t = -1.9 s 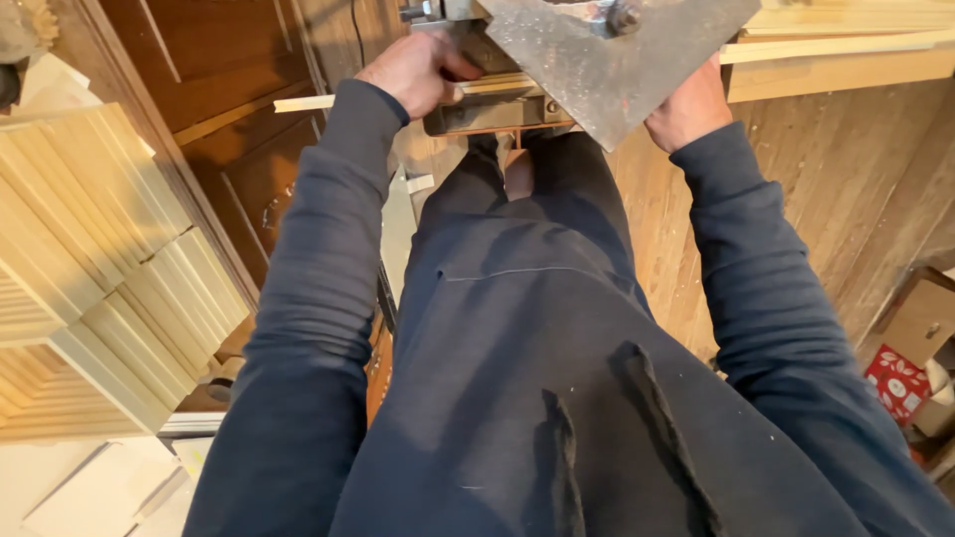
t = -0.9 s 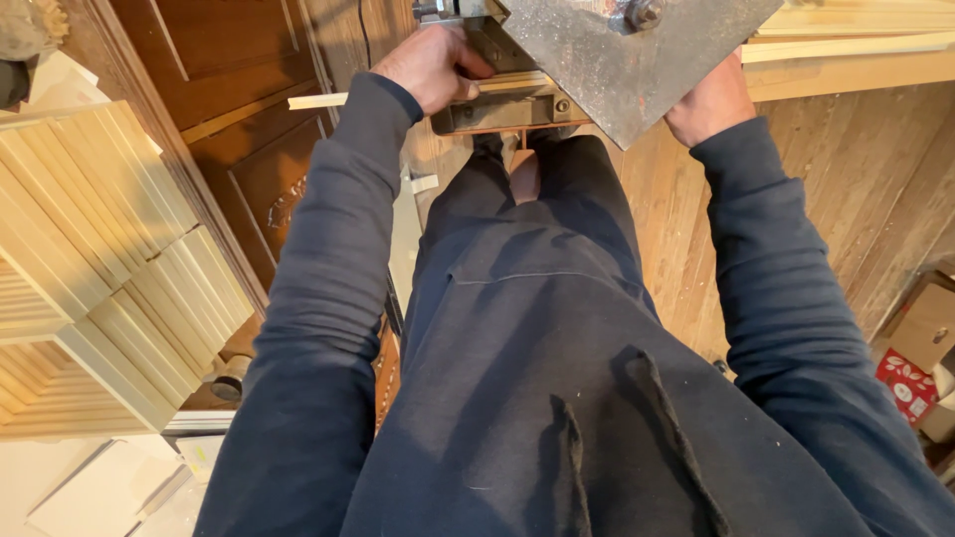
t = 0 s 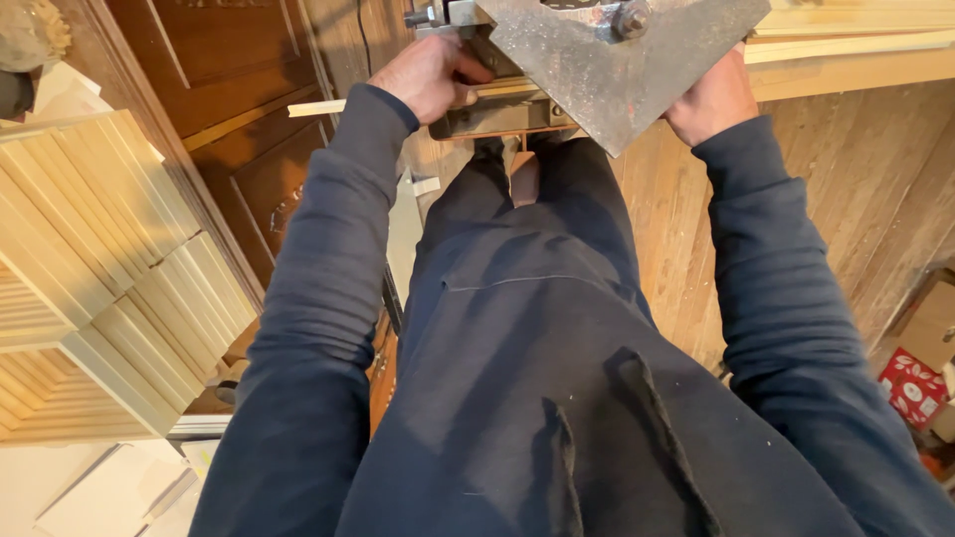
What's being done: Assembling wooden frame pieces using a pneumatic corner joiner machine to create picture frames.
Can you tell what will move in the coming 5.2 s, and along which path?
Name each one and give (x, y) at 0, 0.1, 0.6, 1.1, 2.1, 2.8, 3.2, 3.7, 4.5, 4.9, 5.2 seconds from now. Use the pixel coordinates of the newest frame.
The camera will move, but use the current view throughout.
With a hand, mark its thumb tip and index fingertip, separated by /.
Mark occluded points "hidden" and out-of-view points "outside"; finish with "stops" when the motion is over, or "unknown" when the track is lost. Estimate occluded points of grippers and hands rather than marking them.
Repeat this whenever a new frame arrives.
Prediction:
right hand: (652, 84)/(661, 54) (653, 83)/(660, 52) (652, 86)/(653, 59) (651, 82)/(638, 66) (642, 90)/(635, 69) (660, 109)/(652, 90) (658, 113)/(652, 89) (648, 99)/(638, 70) (652, 94)/(643, 68) (647, 98)/(642, 68) (626, 94)/(626, 62)

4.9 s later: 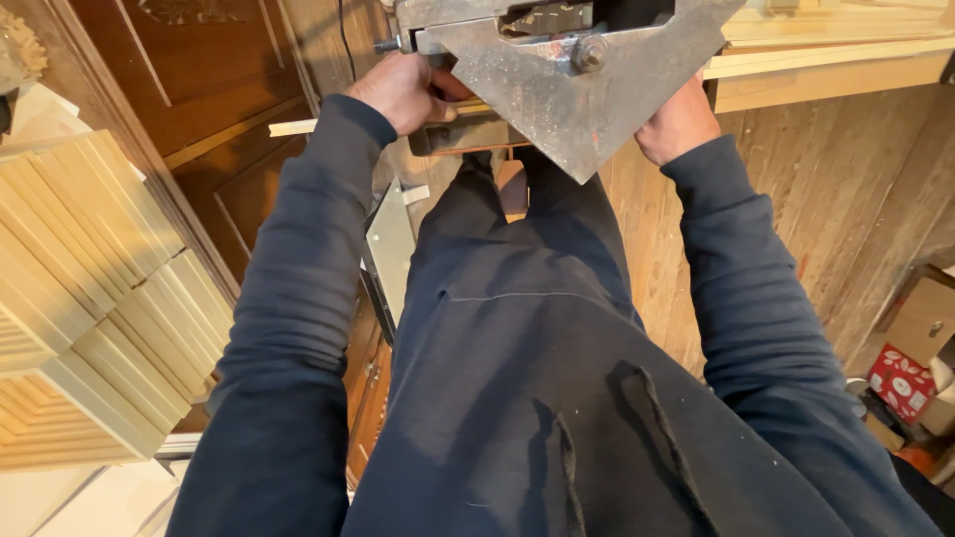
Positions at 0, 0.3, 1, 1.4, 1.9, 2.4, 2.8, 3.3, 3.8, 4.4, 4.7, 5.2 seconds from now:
right hand: (622, 104)/(617, 74) (602, 101)/(600, 70) (606, 98)/(612, 71) (615, 93)/(619, 76) (639, 83)/(625, 65) (635, 81)/(628, 63) (636, 81)/(626, 63) (634, 80)/(621, 61) (631, 83)/(626, 71) (626, 84)/(620, 74) (621, 86)/(615, 78) (627, 91)/(616, 74)

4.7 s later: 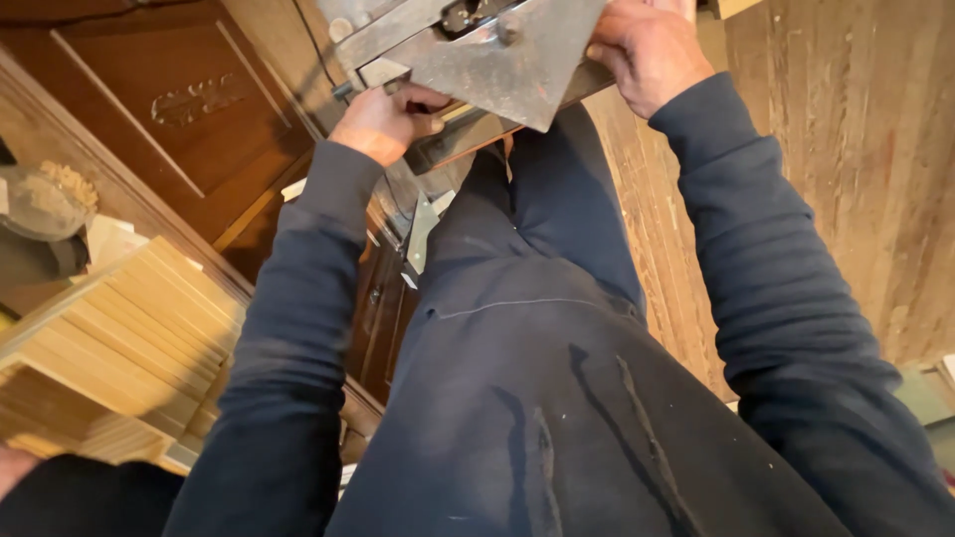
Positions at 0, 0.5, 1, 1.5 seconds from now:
left hand: (435, 125)/(439, 101) (439, 122)/(442, 98) (434, 105)/(448, 84) (442, 116)/(446, 90)

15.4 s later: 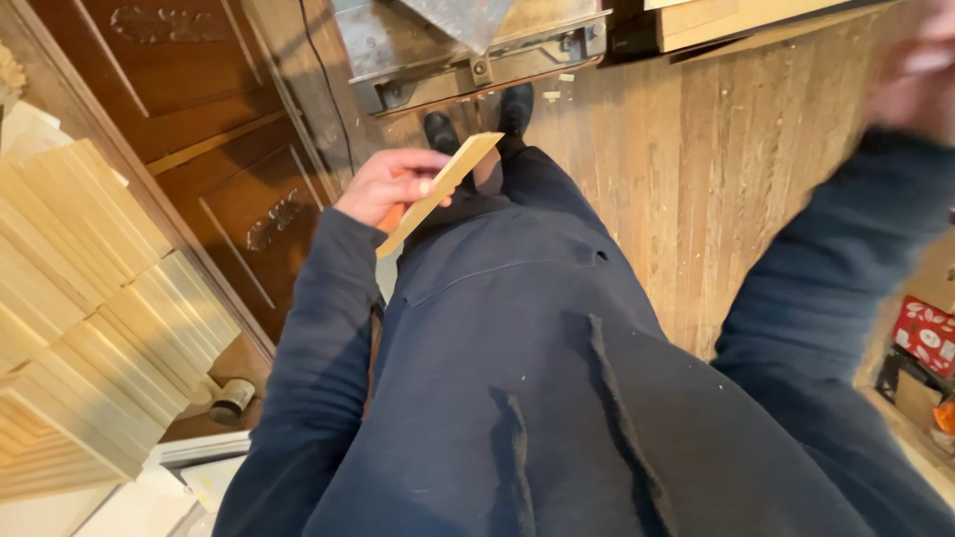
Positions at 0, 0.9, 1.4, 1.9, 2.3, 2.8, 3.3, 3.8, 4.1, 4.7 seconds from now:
long pale wooden molding strip: (440, 191) (462, 177) (427, 185) (462, 164) (500, 178) (506, 187) (501, 183) (505, 177) (512, 186) (522, 176)
small pale wooden stick: hidden hidden (674, 79) (632, 97) (596, 113) (548, 134) (536, 146) hidden hidden hidden
small wooden offcut: hidden (537, 192) (658, 155) (640, 158) (615, 163) hidden hidden hidden hidden hidden
left hand: (430, 186)/(452, 164) (453, 182)/(473, 159) (409, 196)/(411, 193) (445, 170)/(454, 149) (487, 180)/(498, 151) (501, 192)/(514, 161) (499, 179)/(522, 141) (487, 176)/(501, 136) (489, 182)/(496, 157) (490, 163)/(488, 168)
right hand: outside/(931, 46) (502, 126)/(502, 138) (686, 63)/(657, 68) (645, 229)/(660, 196) (632, 55)/(617, 85) (563, 133)/(560, 117) (546, 144)/(549, 142) (527, 208)/(528, 147) (524, 208)/(535, 164) (529, 185)/(532, 170)

